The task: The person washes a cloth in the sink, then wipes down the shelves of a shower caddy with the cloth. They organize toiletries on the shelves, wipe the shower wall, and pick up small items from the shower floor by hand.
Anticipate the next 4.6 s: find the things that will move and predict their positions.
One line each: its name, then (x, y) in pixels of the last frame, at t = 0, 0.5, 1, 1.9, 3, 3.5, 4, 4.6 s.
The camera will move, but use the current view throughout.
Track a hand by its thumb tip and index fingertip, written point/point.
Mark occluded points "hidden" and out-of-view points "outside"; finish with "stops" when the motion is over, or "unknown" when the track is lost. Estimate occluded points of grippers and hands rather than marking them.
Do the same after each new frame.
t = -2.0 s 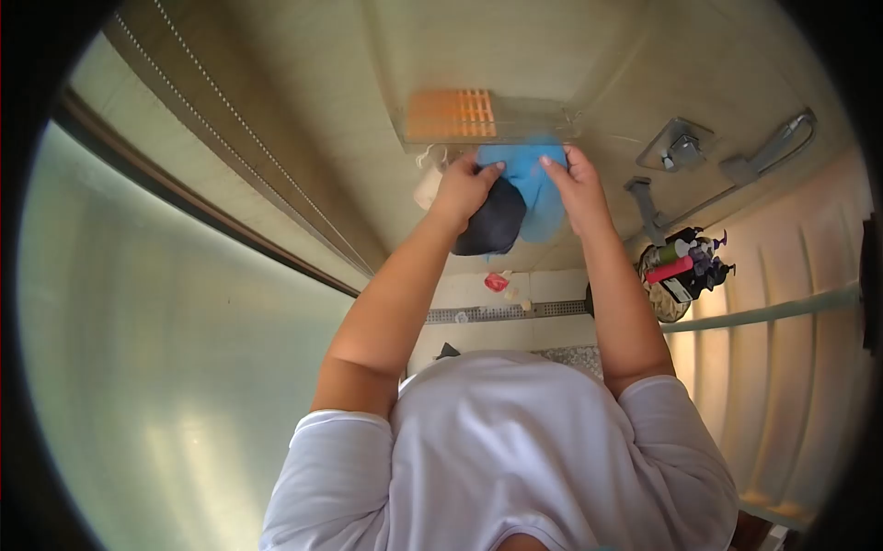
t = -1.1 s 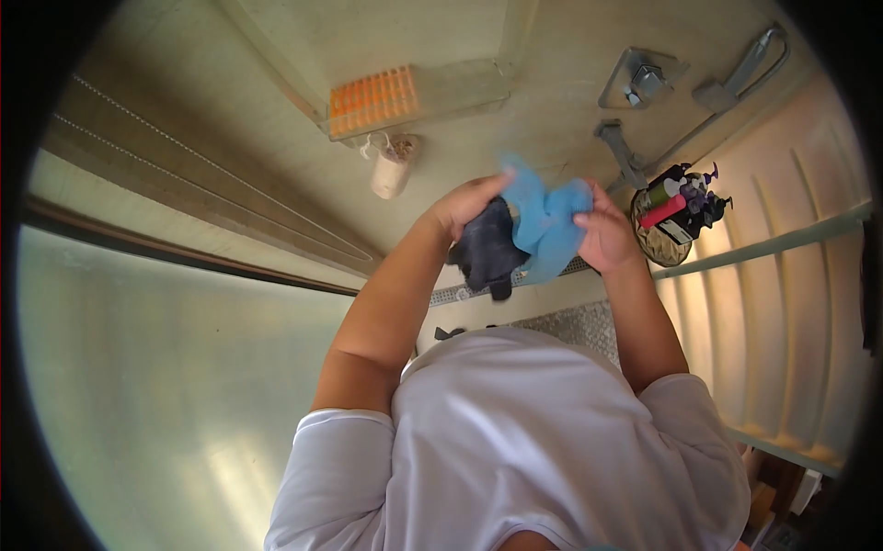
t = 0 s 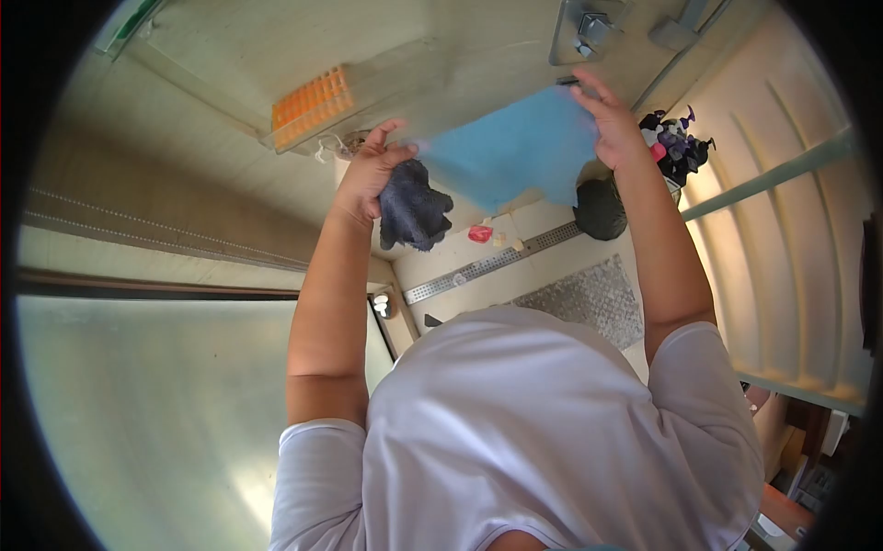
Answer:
blue mesh washcloth: (513, 149) (503, 160) (489, 153) (476, 133) (493, 141) (553, 83) (552, 165) (515, 175)
dark gray cloth: (413, 207) (418, 210) (406, 204) (393, 204) (439, 265) (449, 254) (458, 203) (406, 236)
left hand: (415, 146)/(419, 136) (407, 149)/(409, 144) (389, 142)/(388, 132) (367, 146)/(361, 140) (386, 170)/(463, 167) (463, 177)/(487, 192) (392, 98)/(496, 96) (445, 171)/(453, 163)
right hand: (575, 93)/(572, 75) (573, 107)/(570, 93) (573, 95)/(572, 77) (592, 68)/(578, 60) (560, 63)/(527, 50) (569, 37)/(556, 40) (633, 136)/(616, 121) (608, 139)/(606, 119)

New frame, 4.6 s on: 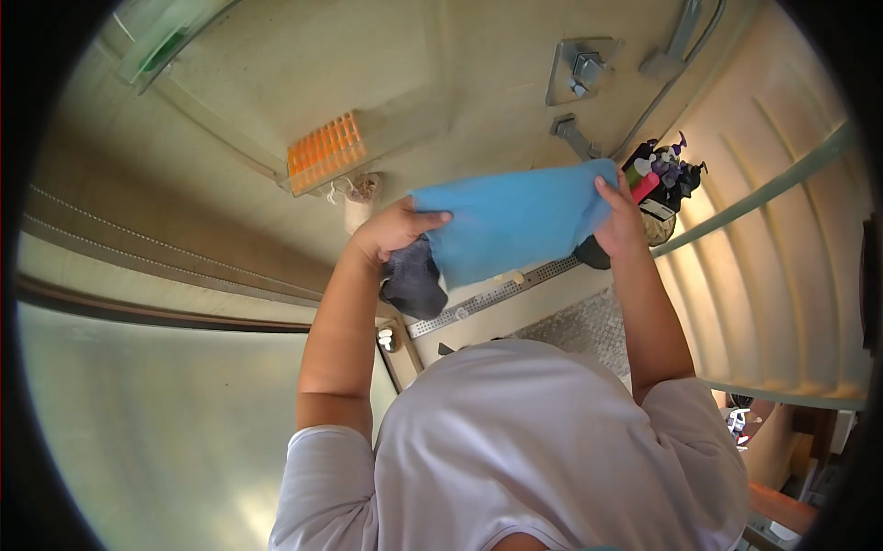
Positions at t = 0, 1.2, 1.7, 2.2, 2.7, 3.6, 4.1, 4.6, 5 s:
blue mesh washcloth: (515, 219) (474, 209) (479, 285) (463, 252) (358, 256) (450, 238) (471, 247) (454, 239) (473, 244)
dark gray cloth: (414, 278) (394, 287) (441, 290) (353, 276) (362, 322) (341, 180) (384, 145) (396, 172) (392, 163)
beige loofah with string: (360, 204) (360, 204) (360, 204) (360, 204) (335, 216) (438, 188) (452, 190) (450, 177) (458, 186)
left hand: (450, 217)/(457, 209) (391, 224)/(396, 209) (461, 228)/(463, 221) (309, 243)/(333, 243) (345, 311)/(355, 301) (396, 154)/(378, 136) (434, 154)/(427, 135) (407, 183)/(392, 169) (401, 161)/(385, 146)
right hand: (601, 179)/(599, 159) (558, 183)/(557, 154) (472, 247)/(466, 229) (388, 209)/(387, 193) (340, 188)/(346, 181) (407, 128)/(410, 115) (409, 125)/(412, 114) (414, 121)/(425, 112) (412, 123)/(424, 113)

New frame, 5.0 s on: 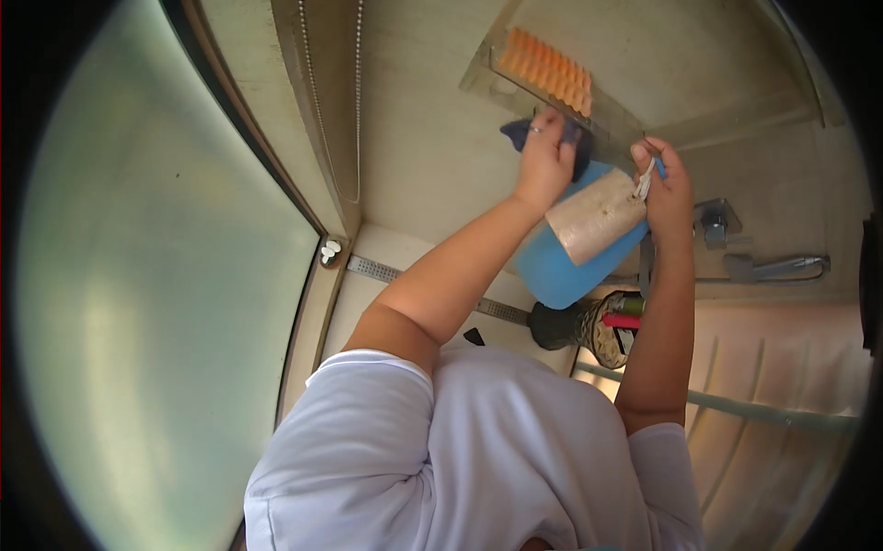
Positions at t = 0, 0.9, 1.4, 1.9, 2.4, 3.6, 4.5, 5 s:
blue mesh washcloth: (566, 270) (584, 257) (564, 261) (565, 250) (583, 271) (556, 174) (522, 330) (505, 311)
dark gray cloth: (559, 139) (563, 160) (537, 169) (523, 140) (560, 169) (440, 274) (447, 289) (443, 299)
beige loofah with string: (596, 216) (593, 209) (591, 209) (591, 211) (592, 211) (584, 192) (515, 342) (499, 331)
left hand: (570, 147)/(570, 123) (609, 188)/(610, 153) (595, 179)/(596, 156) (574, 157)/(580, 128) (603, 203)/(613, 191) (411, 223)/(409, 219) (437, 305)/(439, 296) (435, 308)/(430, 305)
right hand: (635, 145)/(636, 145) (636, 145)/(637, 145) (634, 143)/(635, 145) (631, 143)/(633, 147) (632, 142)/(631, 147) (632, 144)/(631, 136) (539, 343)/(541, 340) (520, 332)/(520, 330)

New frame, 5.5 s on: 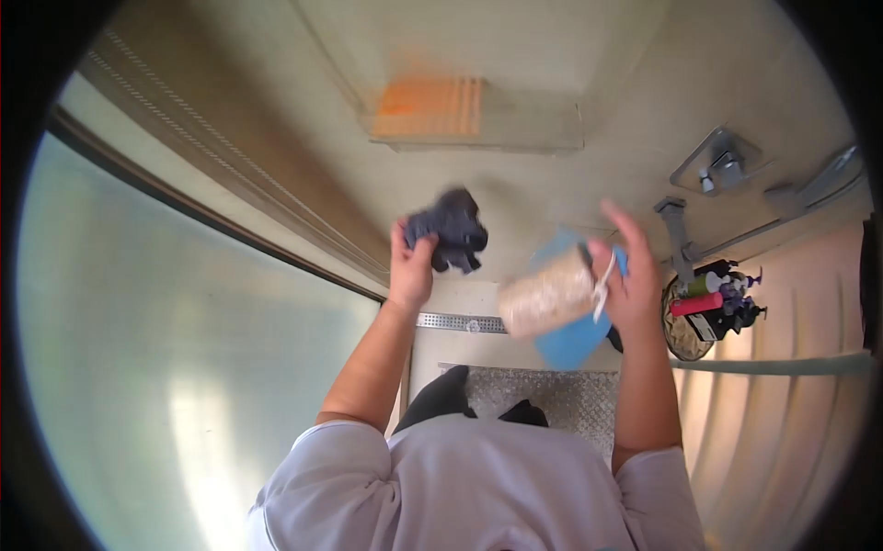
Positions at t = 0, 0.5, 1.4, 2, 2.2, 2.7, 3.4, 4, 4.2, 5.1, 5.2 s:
blue mesh washcloth: (573, 331) (534, 267) (539, 274) (544, 278) (540, 274) (496, 251) (482, 225) (519, 239) (519, 242) (540, 232) (545, 199)
dark gray cloth: (450, 230) (398, 175) (429, 192) (425, 184) (400, 231) (381, 265) (401, 233) (446, 248) (442, 263) (500, 211) (499, 193)
beige loofah with string: (548, 292) (527, 212) (528, 216) (522, 223) (510, 255) (460, 209) (438, 171) (418, 186) stops
left hand: (431, 232)/(420, 217) (409, 177)/(391, 165) (432, 204)/(416, 199) (409, 179)/(397, 172) (398, 214)/(395, 201) (429, 238)/(400, 203) (437, 198)/(413, 152) (466, 198)/(477, 193) (482, 214)/(488, 198) (499, 148)/(493, 149) (489, 141)/(477, 136)
right hand: (592, 244)/(607, 207) (549, 133)/(552, 115) (542, 135)/(549, 123) (553, 150)/(556, 130) (519, 194)/(523, 184) (454, 141)/(461, 131) (436, 131)/(440, 108) (496, 204)/(493, 171) (515, 209)/(514, 179) (557, 163)/(554, 148) (553, 156)/(544, 141)

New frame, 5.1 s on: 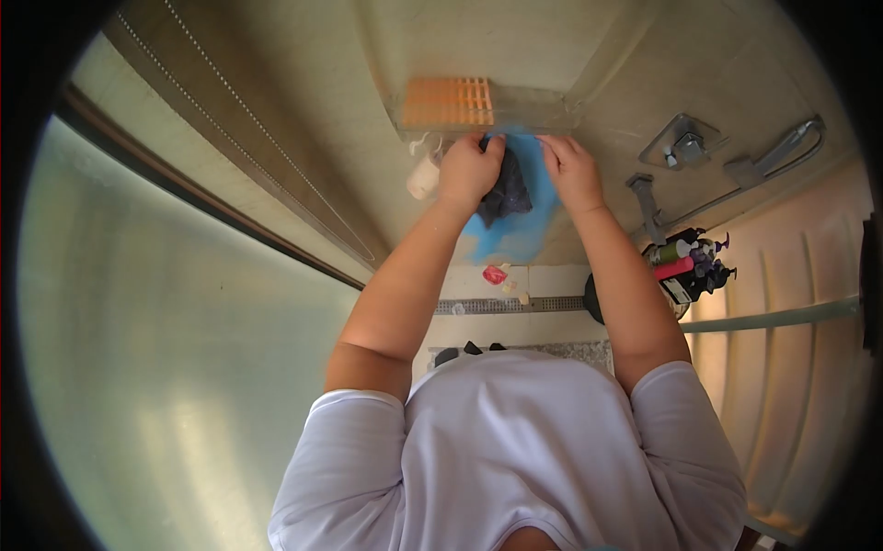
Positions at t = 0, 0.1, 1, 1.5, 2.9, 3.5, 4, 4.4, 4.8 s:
blue mesh washcloth: (528, 209) (531, 181) (501, 172) (499, 174) (487, 174) (487, 174) (487, 174) hidden hidden
dark gray cloth: (505, 189) (504, 175) (482, 217) (477, 208) (465, 287) (603, 455) (673, 512) (700, 521) outside
left hand: (498, 137)/(490, 138) (490, 131)/(477, 127) (482, 163)/(467, 169) (484, 159)/(466, 130) (477, 260)/(475, 243) (620, 454)/(622, 445) (675, 513)/(682, 508) (699, 522)/(704, 518) outside
right hand: (545, 149)/(543, 136) (541, 143)/(533, 131) (522, 165)/(523, 154) (523, 159)/(517, 133) (541, 360)/(537, 347) (588, 464)/(604, 438) (665, 519)/(675, 510) outside outside

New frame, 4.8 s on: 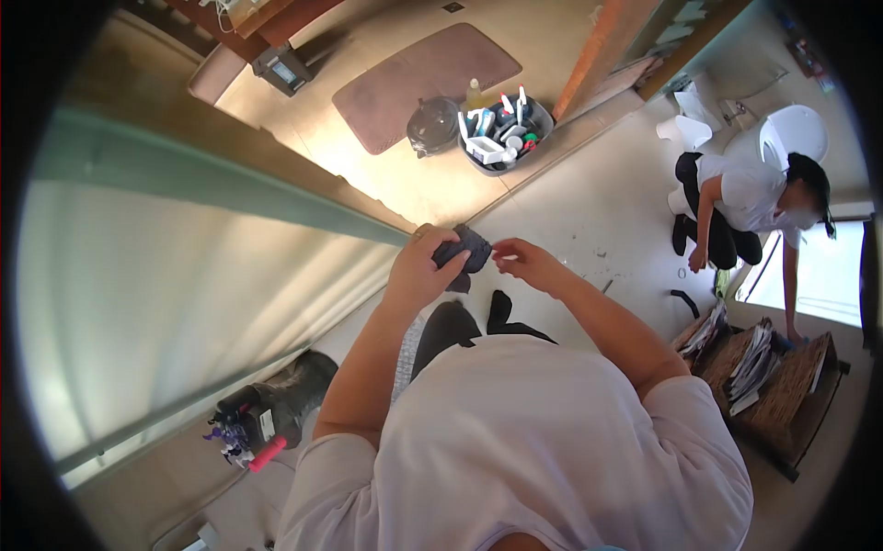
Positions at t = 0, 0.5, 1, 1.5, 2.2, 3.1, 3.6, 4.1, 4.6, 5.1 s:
dark gray cloth: (464, 253) (494, 110) (421, 20) (329, 13) outside outside outside stops
left hand: (463, 256)/(453, 241) (502, 107)/(493, 101) (417, 13)/(405, 12) (316, 5)/(311, 8) outside outside outside outside outside outside
right hand: (501, 263)/(496, 248) (634, 249)/(634, 247) (631, 152)/(629, 149) (524, 33)/(521, 33) outside outside outside outside outside outside

